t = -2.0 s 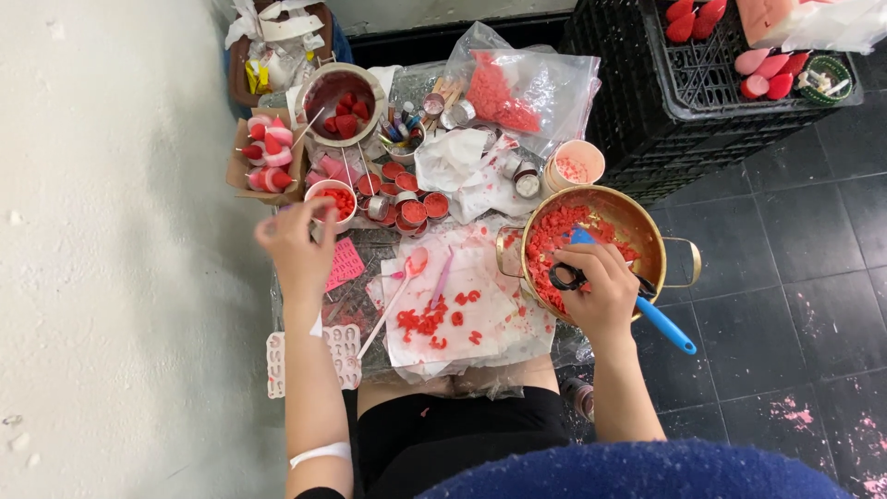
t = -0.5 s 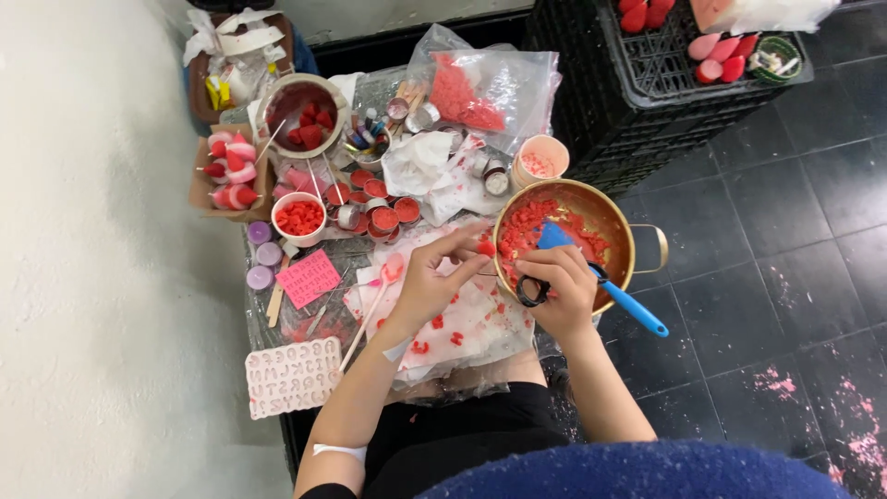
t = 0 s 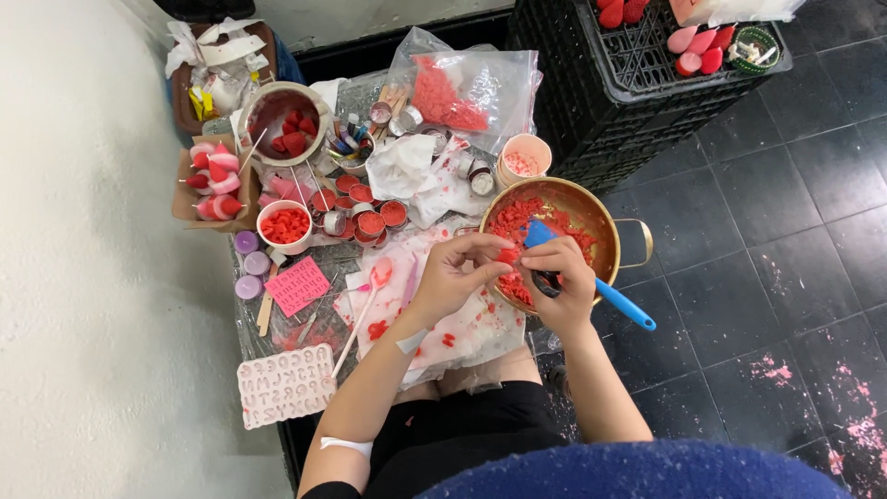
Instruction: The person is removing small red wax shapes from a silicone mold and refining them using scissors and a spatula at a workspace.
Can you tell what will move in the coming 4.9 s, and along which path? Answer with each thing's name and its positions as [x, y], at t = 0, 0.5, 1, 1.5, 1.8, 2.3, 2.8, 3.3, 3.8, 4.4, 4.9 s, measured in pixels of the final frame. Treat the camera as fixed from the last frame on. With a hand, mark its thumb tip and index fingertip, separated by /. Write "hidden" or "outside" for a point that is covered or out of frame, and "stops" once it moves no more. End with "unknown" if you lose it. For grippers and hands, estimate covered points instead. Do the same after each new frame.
black-handled scissors: [560, 274] [564, 275] [568, 272] [569, 270] [570, 273] [575, 269] [580, 275] [585, 277] [582, 274] [582, 271] [583, 267]
small red wax letter: [507, 256] [516, 262] [522, 262] [521, 262] [522, 265] [522, 261] [524, 265] stops
left hand: [507, 271]/[508, 248] [512, 277]/[518, 257] [519, 279]/[525, 250] [520, 283]/[529, 248] [516, 276]/[517, 260] [516, 277]/[522, 255] [514, 278]/[525, 255] [516, 280]/[530, 258] [521, 281]/[534, 264] [519, 277]/[534, 263] [520, 277]/[529, 257]
right hand: [517, 265]/[528, 262] [524, 267]/[532, 266] [525, 266]/[534, 264] [528, 268]/[536, 265] [516, 276]/[535, 268] [548, 247]/[556, 254] [534, 272]/[540, 266] stops

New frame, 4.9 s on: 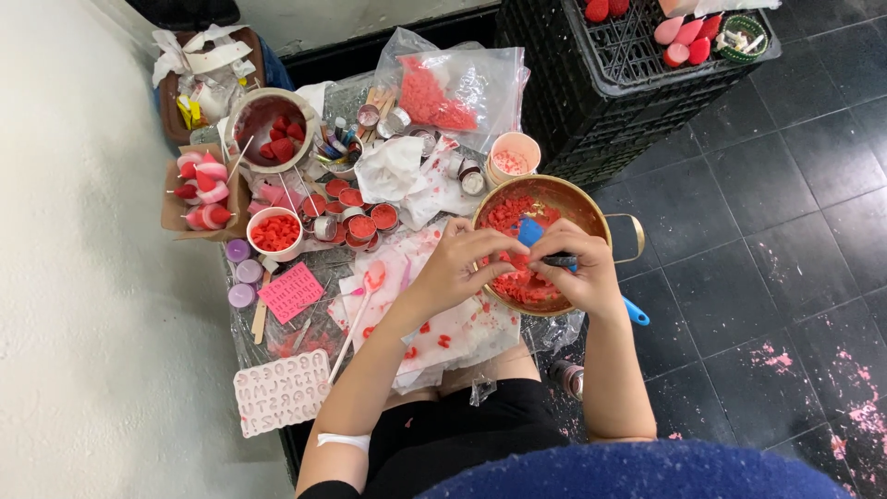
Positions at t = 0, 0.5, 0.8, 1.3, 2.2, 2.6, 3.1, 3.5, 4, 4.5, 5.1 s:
small red wax letter: [520, 261] [514, 256] [514, 256] [513, 255] [513, 251] [518, 247] [515, 243] [520, 249] [389, 239] hidden hidden
left hand: [513, 273]/[521, 253] [506, 263]/[518, 248] [507, 264]/[517, 247] [505, 263]/[515, 245] [510, 267]/[512, 244] [520, 261]/[514, 240] [517, 258]/[511, 235] [520, 263]/[517, 240] [398, 252]/[386, 233] [358, 269]/[347, 244] [426, 286]/[420, 277]
right hand: [533, 268]/[535, 259] [531, 262]/[533, 253] [527, 262]/[530, 253] [523, 260]/[528, 252] [528, 251]/[535, 246] [529, 249]/[537, 247] [533, 244]/[539, 242] [532, 244]/[536, 242] [552, 225]/[551, 221] [533, 232]/[533, 232] [544, 231]/[542, 230]

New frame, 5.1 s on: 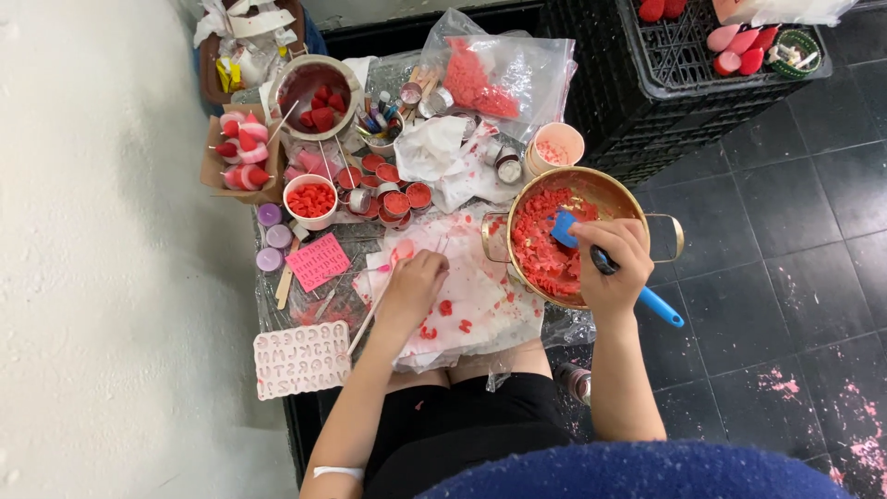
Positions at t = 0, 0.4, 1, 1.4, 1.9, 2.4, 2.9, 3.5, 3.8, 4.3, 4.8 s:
black-handled scissors: [610, 258] [604, 259] [577, 270] [591, 270] [594, 270] [607, 268] [597, 271] [596, 275] [597, 275] [600, 277] [615, 262]
small red wax letter: [451, 281] [443, 278] [499, 249] [536, 246] [541, 248] [538, 248] [543, 250] [551, 253] [552, 256] [554, 258] [463, 223]
left hand: [447, 276]/[442, 266] [438, 286]/[432, 258] [494, 257]/[493, 229] [524, 252]/[529, 232] [527, 256]/[531, 236] [530, 259]/[534, 239] [528, 253]/[540, 241] [536, 256]/[547, 248] [536, 260]/[546, 249] [539, 260]/[551, 252] [443, 224]/[449, 209]
right hand: [580, 230]/[579, 228] [573, 231]/[574, 229] [526, 264]/[529, 252] [546, 255]/[549, 251] [550, 256]/[553, 250] [559, 253]/[559, 243] [557, 252]/[558, 251] [560, 251]/[567, 257] [562, 250]/[568, 254] [562, 252]/[571, 256] [573, 248]/[559, 223]

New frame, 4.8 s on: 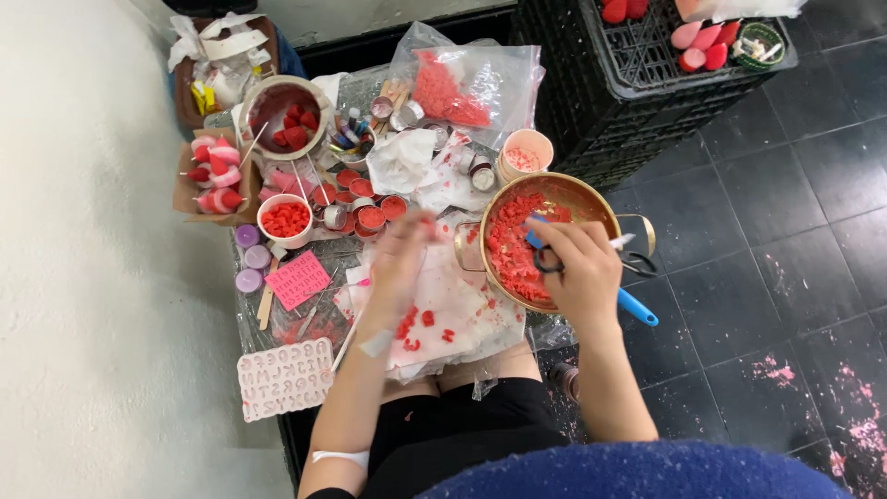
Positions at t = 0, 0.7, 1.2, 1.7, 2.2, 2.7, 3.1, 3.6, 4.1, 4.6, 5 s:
black-handled scissors: [593, 259] [585, 252] [578, 274] [557, 303] [545, 312] [565, 309] [566, 303] [560, 308] [554, 313] [539, 327] [542, 325]
small red wax letter: hidden hidden hidden hidden hidden hidden hidden hidden [430, 315] [466, 301] [474, 303]
left hand: [423, 232]/[428, 216] [402, 303]/[404, 292] [407, 308]/[404, 300] [423, 329]/[411, 319] [434, 327]/[429, 316] [351, 275]/[348, 276] [290, 256]/[282, 239] [440, 336]/[439, 314] [438, 324]/[430, 304] [465, 315]/[467, 292] [477, 319]/[475, 295]
right hand: [552, 248]/[535, 224] [555, 249]/[545, 225] [548, 269]/[533, 251] [518, 301]/[507, 287] [510, 311]/[495, 301] [526, 302]/[514, 291] [528, 300]/[517, 287] [523, 301]/[513, 290] [519, 311]/[504, 301] [490, 328]/[491, 318] [495, 324]/[491, 315]

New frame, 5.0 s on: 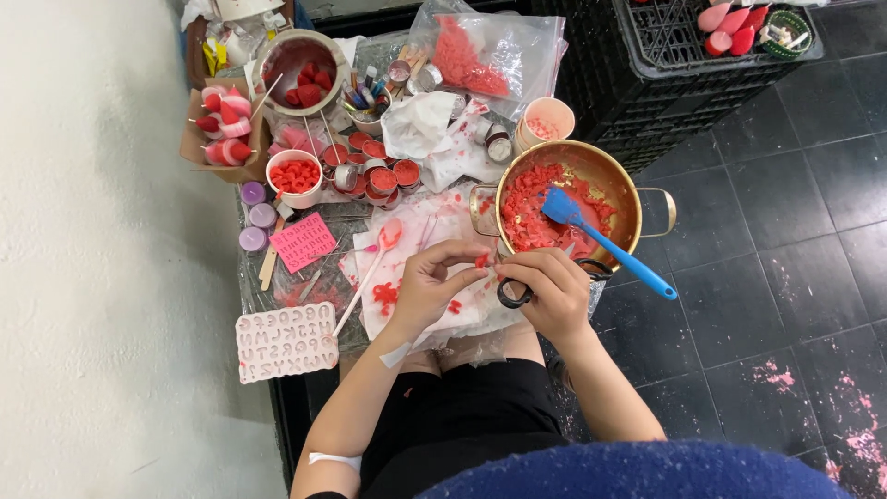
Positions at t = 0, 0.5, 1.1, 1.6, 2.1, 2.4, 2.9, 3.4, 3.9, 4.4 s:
black-handled scissors: [552, 279] [551, 280] [558, 277] [563, 275] [569, 278] [589, 276] [612, 247] [606, 254] [601, 256] [590, 258]
small red wax letter: [481, 261] [485, 266] [492, 263] [491, 270] [497, 268] [522, 262] hidden hidden hidden hidden
left hand: [483, 277]/[483, 253] [487, 278]/[486, 260] [489, 274]/[495, 262] [491, 254]/[495, 271] [498, 250]/[498, 275] [511, 254]/[512, 266] [509, 261]/[507, 252] [520, 284]/[518, 275] [357, 213]/[357, 217] [462, 307]/[464, 287]
right hand: [503, 277]/[501, 265] [499, 275]/[502, 266] [513, 279]/[507, 267] [517, 281]/[509, 266] [520, 281]/[513, 269] [540, 272]/[531, 256] [576, 219]/[576, 204] [570, 231]/[570, 216] [566, 235]/[562, 218] [550, 233]/[547, 220]

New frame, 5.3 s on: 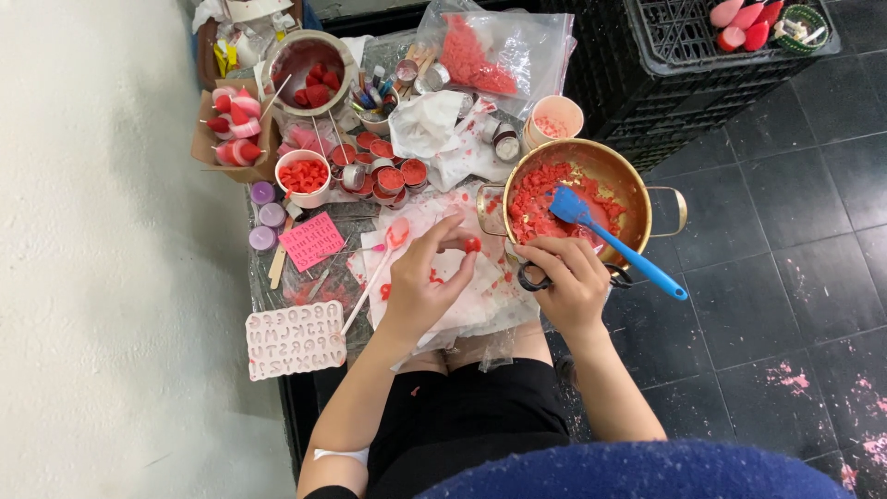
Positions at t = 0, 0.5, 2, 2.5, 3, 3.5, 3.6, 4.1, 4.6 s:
black-handled scissors: [571, 274] [588, 267] [578, 272] [585, 266] [587, 260] [587, 253] [589, 256] [599, 253] [597, 251]
small red wax letter: hidden hidden [437, 255] [511, 232] [523, 230] [533, 235] [530, 232] [529, 226] [526, 223]
left hand: [472, 255]/[458, 214] [307, 174]/[276, 161] [438, 265]/[434, 257] [508, 235]/[504, 224] [519, 237]/[519, 215] [518, 241]/[532, 224] [522, 238]/[530, 222] [525, 234]/[521, 219] [527, 233]/[521, 217]
right hand: [523, 260]/[520, 245] [541, 242]/[540, 234] [537, 249]/[531, 239] [531, 257]/[532, 238] [555, 253]/[546, 230] [549, 247]/[551, 230] [553, 248]/[553, 231] [564, 243]/[565, 226] [564, 245]/[559, 222]

